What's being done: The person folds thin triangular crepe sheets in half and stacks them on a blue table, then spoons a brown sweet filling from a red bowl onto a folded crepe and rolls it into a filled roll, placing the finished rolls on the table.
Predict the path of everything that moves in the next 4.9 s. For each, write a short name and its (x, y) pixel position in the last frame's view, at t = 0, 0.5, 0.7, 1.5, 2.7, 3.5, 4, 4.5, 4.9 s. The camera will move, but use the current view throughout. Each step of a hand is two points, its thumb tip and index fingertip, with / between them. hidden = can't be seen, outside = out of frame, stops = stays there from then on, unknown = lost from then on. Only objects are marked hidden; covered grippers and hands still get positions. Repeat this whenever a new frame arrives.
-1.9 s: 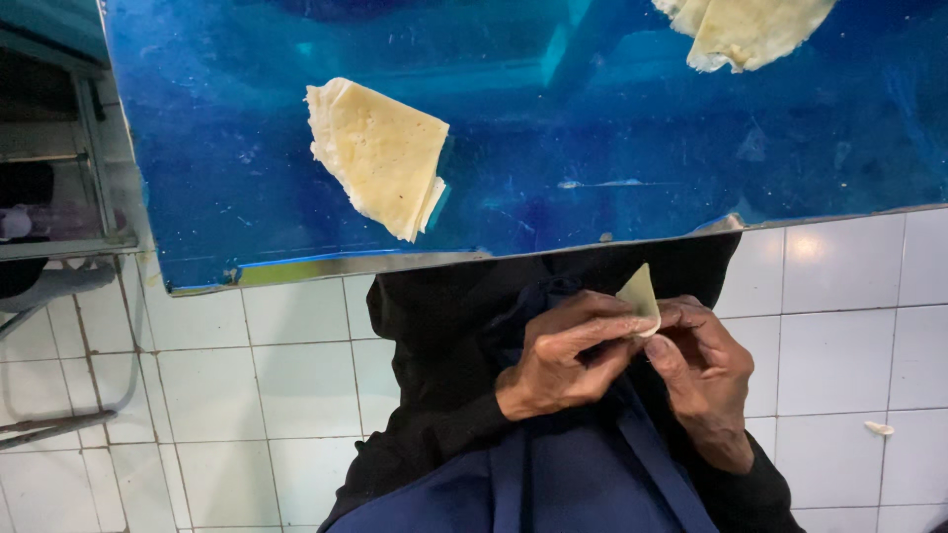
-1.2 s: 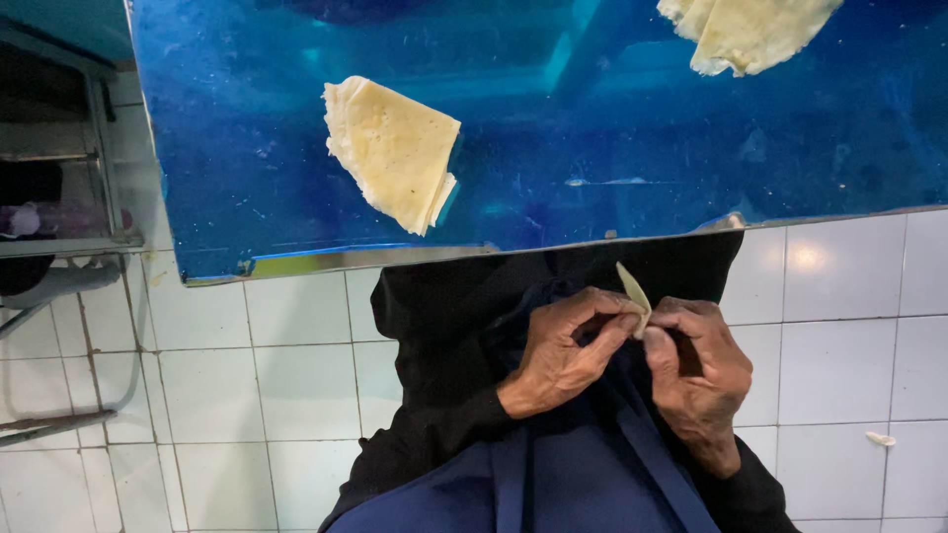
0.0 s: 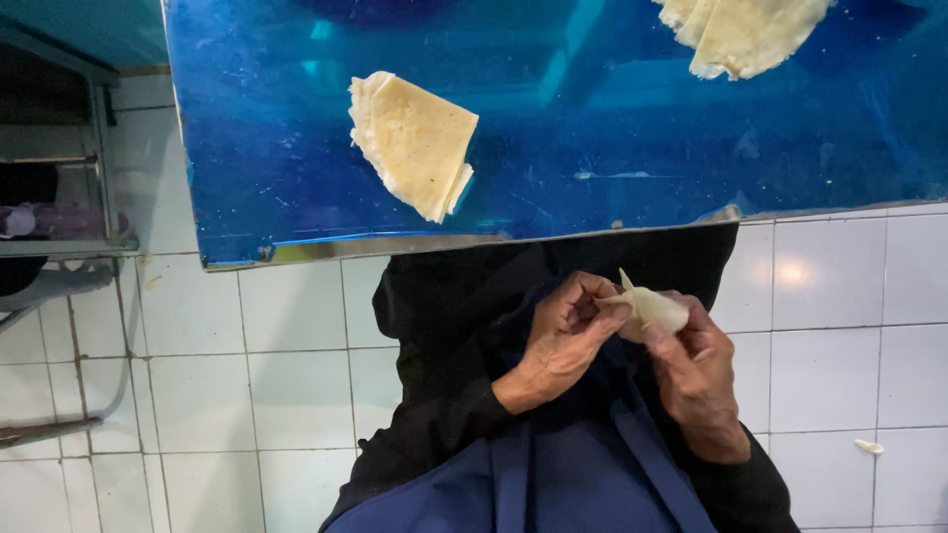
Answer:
thin triangular crepe sheet: (658, 311) (719, 312) (797, 277) (760, 31) (752, 32) (752, 32) (752, 32) hidden hidden
thin triangular crepe sheet: (625, 305) (617, 318) (588, 316) (580, 308) (598, 305) (675, 314) outside (768, 27) (771, 35)
left hand: (624, 311)/(616, 300) (585, 307)/(589, 294) (576, 298)/(577, 283) (574, 290)/(574, 286) (592, 301)/(587, 284) (635, 327)/(631, 270) (635, 225)/(641, 173) (646, 211)/(647, 130) (653, 212)/(648, 132)
right hand: (651, 329)/(651, 301) (760, 316)/(748, 294) (824, 279)/(822, 249) (784, 43)/(771, 43) (814, 23)/outside (706, 305)/(663, 299) (924, 90)/(930, 62) (801, 25)/(783, 10) (767, 88)/(798, 31)

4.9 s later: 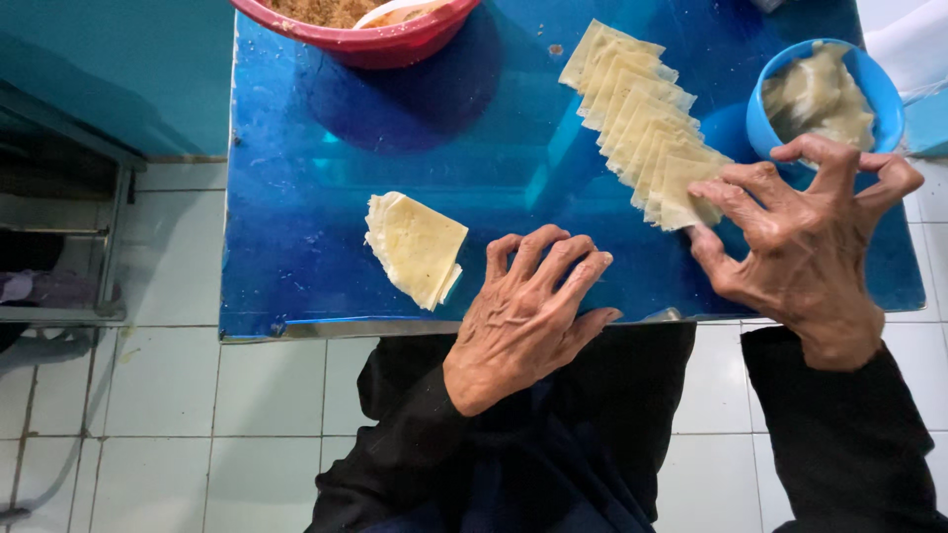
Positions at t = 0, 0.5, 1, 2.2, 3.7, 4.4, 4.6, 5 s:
left hand: (612, 318)/(603, 255) (611, 324)/(612, 255) (669, 255)/(692, 173) (671, 249)/(674, 173) (662, 231)/(666, 198) (657, 235)/(659, 206) stops
right hand: (697, 224)/(714, 186) (809, 164)/(822, 141) (800, 182)/(840, 139) (762, 158)/(806, 143) (694, 181)/(703, 149) (664, 160)/(675, 134) (662, 145)/(677, 119) (642, 121)/(653, 93)

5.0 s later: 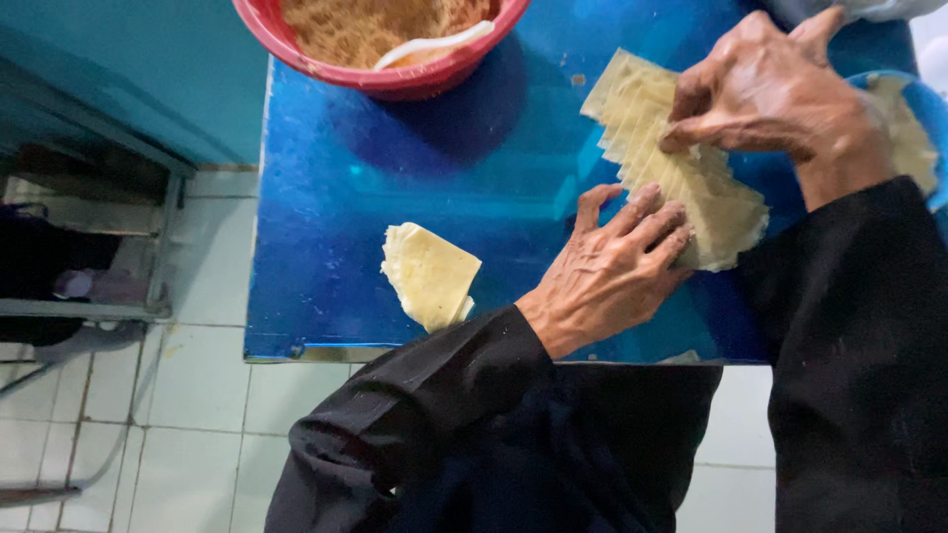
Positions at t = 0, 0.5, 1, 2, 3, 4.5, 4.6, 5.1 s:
compact stack of crepe sheets: (431, 274) (431, 274) (418, 276) (384, 233) stops
left hand: (685, 274)/(686, 235) (521, 300)/(522, 214) (425, 258)/(426, 225) (648, 197)/(655, 178) (649, 201)/(658, 179) (659, 201)/(661, 178) stops
right hand: (673, 144)/(686, 115) (666, 131)/(677, 99) (676, 118)/(672, 104) (665, 118)/(689, 92) (665, 88)/(653, 76) (658, 46)/(672, 28) (665, 71)/(674, 53) (638, 60)/(665, 39)

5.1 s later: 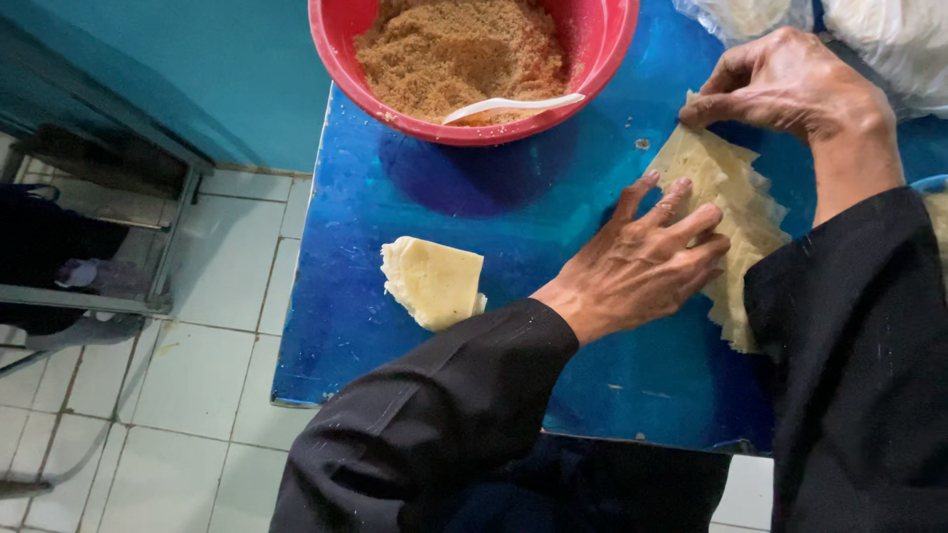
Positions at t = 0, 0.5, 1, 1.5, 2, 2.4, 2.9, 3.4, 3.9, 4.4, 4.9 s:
left hand: (712, 270)/(713, 246) (710, 264)/(706, 249) (697, 270)/(706, 254) (700, 268)/(704, 250) (702, 271)/(704, 252) (701, 267)/(705, 248) (706, 267)/(700, 242) (700, 277)/(698, 235) (704, 277)/(705, 236) (706, 275)/(715, 224) (707, 306)/(705, 294)
right hand: (687, 119)/(714, 100) (708, 131)/(724, 113) (694, 165)/(715, 134) (704, 111)/(721, 99) (692, 122)/(701, 111) (720, 159)/(724, 138) (766, 228)/(782, 205) (718, 232)/(748, 215) (707, 175)/(730, 154) (758, 274)/(780, 241) (712, 221)/(732, 199)

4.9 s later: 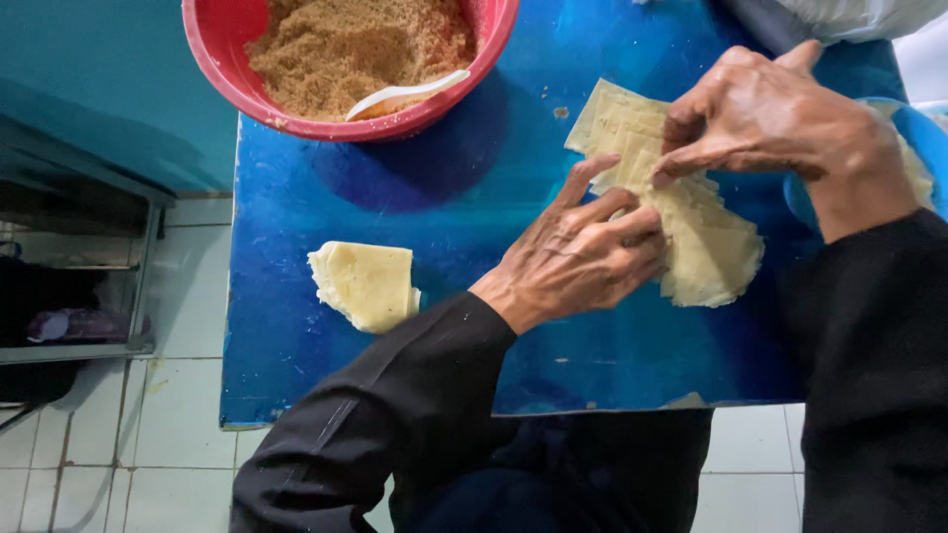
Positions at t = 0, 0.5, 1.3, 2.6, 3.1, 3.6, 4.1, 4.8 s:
left hand: (652, 265)/(649, 253) (648, 265)/(650, 259) (661, 258)/(652, 253) (660, 265)/(657, 254) (652, 268)/(670, 255) (665, 270)/(661, 260) (649, 274)/(670, 263) (651, 277)/(674, 260)
right hand: (653, 179)/(672, 153) (622, 137)/(648, 103) (642, 135)/(658, 104) (648, 94)/(689, 77) (679, 212)/(696, 170) (722, 231)/(741, 187) (694, 214)/(719, 157) (671, 179)/(700, 122)

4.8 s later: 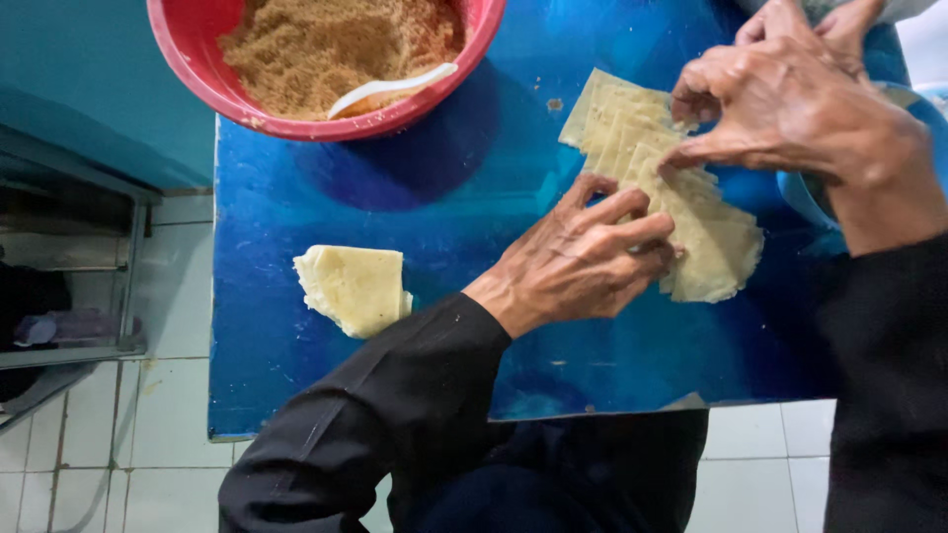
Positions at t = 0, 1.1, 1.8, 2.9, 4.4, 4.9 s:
left hand: (648, 273)/(672, 255) (662, 272)/(663, 263) (665, 269)/(658, 264) (665, 264)/(654, 267) (673, 258)/(671, 245) (671, 258)/(676, 246)
right hand: (668, 171)/(697, 111) (647, 84)/(640, 85) (671, 92)/(642, 73) (636, 71)/(646, 56) (892, 234)/(893, 223) (903, 232)/outside

